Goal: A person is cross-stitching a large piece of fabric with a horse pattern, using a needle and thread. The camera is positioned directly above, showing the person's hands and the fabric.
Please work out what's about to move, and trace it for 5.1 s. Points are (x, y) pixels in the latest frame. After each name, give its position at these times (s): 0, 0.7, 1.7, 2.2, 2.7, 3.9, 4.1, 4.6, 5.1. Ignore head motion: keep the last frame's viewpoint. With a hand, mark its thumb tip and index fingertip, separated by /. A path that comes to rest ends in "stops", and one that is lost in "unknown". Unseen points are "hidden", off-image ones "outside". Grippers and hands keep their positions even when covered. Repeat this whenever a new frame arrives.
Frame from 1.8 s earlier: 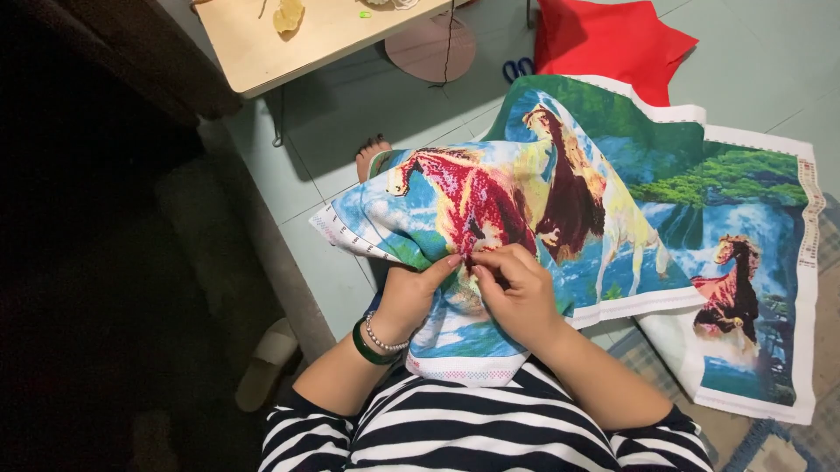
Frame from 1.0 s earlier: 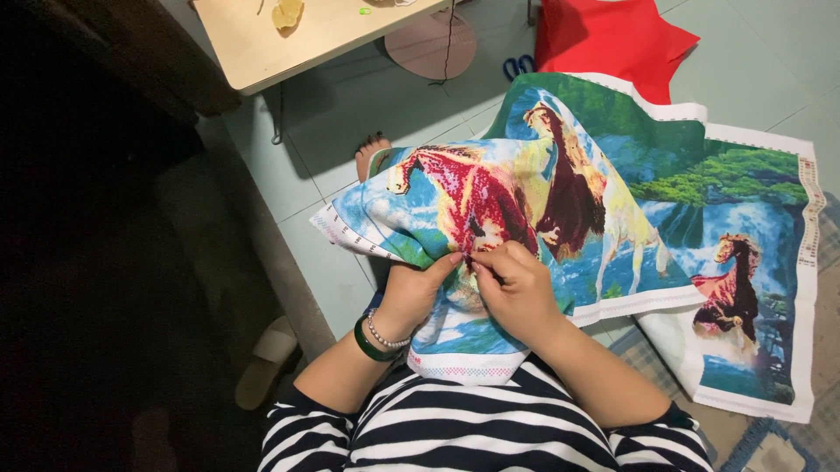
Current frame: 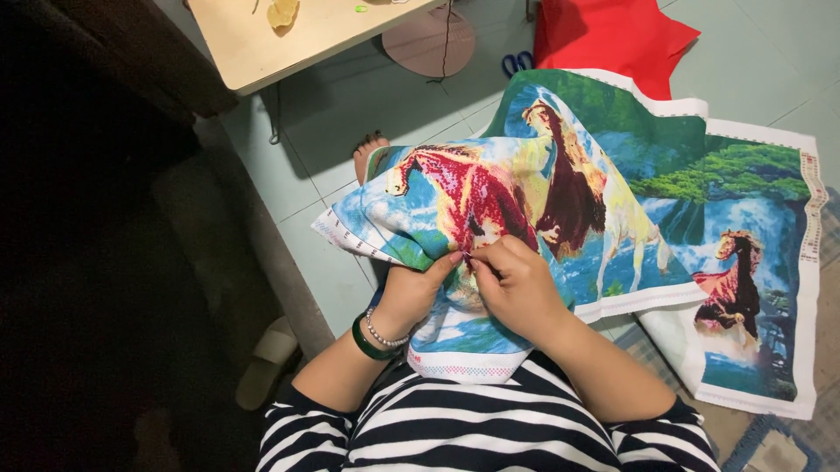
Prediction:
sewing needle with thread: (467, 254) (467, 256) (451, 259) (610, 210) (780, 262) (470, 256) stops
left hand: (464, 252)/(445, 225) (462, 256)/(441, 224) (466, 266)/(452, 226) (447, 255)/(439, 217) (449, 253)/(438, 217) (461, 253)/(446, 222) stops
right hand: (479, 261)/(471, 258) (478, 253)/(470, 253) (465, 262)/(450, 257) (760, 224)/(736, 232) (812, 269)/(769, 265) (479, 259)/(473, 254) stops

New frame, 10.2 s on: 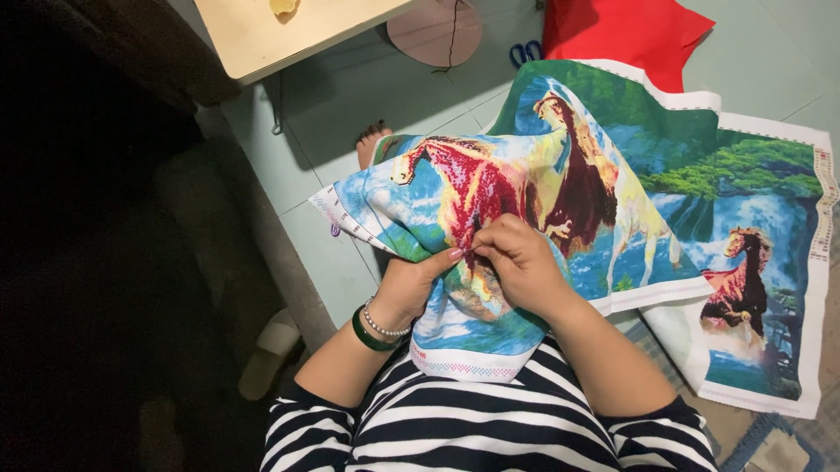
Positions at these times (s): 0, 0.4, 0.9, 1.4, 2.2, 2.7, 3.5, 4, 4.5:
sewing needle with thread: (470, 250) (470, 251) (470, 251) (469, 251) (469, 250) (468, 252) (455, 254) (625, 158) (556, 202)
right hand: (477, 241)/(470, 250) (476, 243)/(470, 249) (476, 244)/(471, 249) (474, 244)/(469, 249) (478, 248)/(470, 252) (476, 245)/(470, 252) (462, 253)/(455, 255) (749, 166)/(745, 172) unknown

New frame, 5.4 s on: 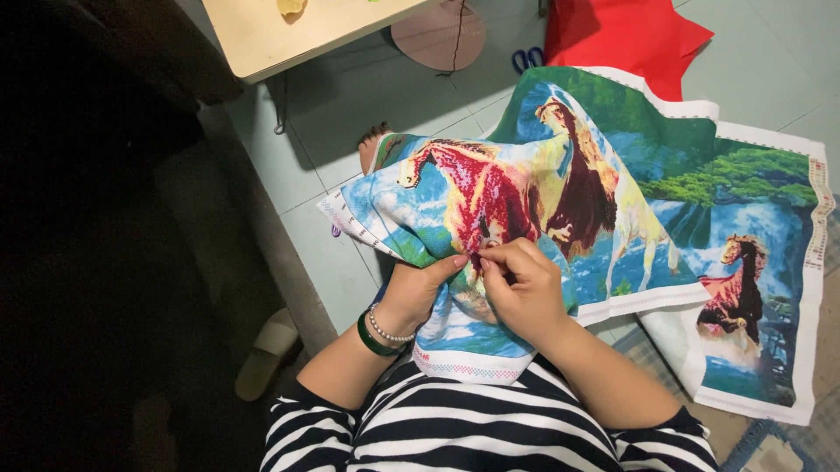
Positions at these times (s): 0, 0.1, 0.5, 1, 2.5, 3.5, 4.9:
sewing needle with thread: (475, 256) (475, 256) (477, 254) (476, 251) (457, 249) (540, 239) (474, 252)
left hand: (477, 255)/(459, 219) (478, 256)/(459, 218) (474, 257)/(458, 222) (470, 252)/(453, 217) (477, 256)/(462, 217) (460, 249)/(449, 214) (473, 251)/(456, 217)
right hand: (485, 259)/(479, 253) (487, 259)/(479, 254) (488, 259)/(481, 255) (486, 249)/(480, 251) (469, 256)/(460, 249) (573, 227)/(551, 223) (487, 258)/(478, 253)

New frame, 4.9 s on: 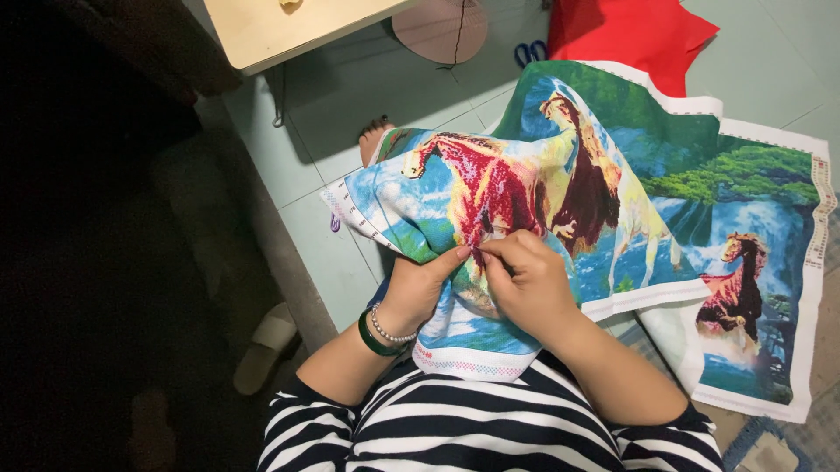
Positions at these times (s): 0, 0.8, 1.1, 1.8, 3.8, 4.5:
left hand: (475, 248)/(458, 212) (474, 246)/(457, 210) (472, 248)/(454, 210) (472, 249)/(456, 212) (458, 242)/(447, 204) (475, 250)/(459, 214)
right hand: (489, 254)/(480, 249) (481, 240)/(476, 244) (476, 241)/(471, 245) (475, 240)/(471, 247) (733, 261)/(776, 267) (491, 255)/(482, 246)

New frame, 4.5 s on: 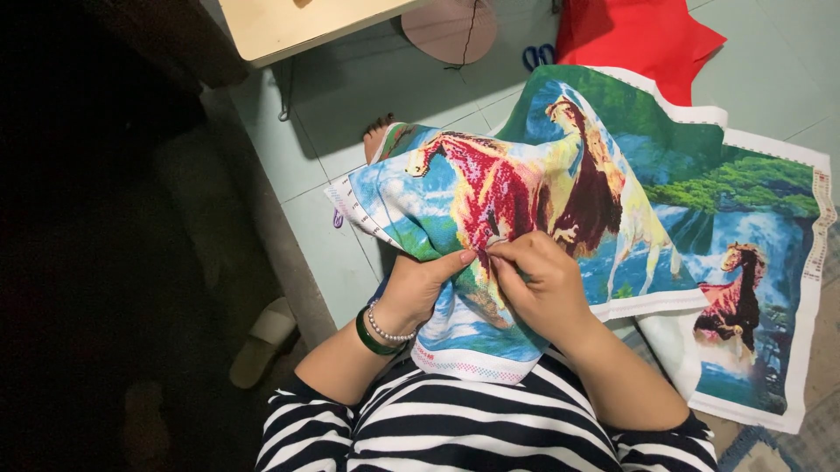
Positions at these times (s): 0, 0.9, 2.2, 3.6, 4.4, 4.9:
sewing needle with thread: (484, 252) (482, 252) (472, 239) hidden (487, 252) (482, 252)

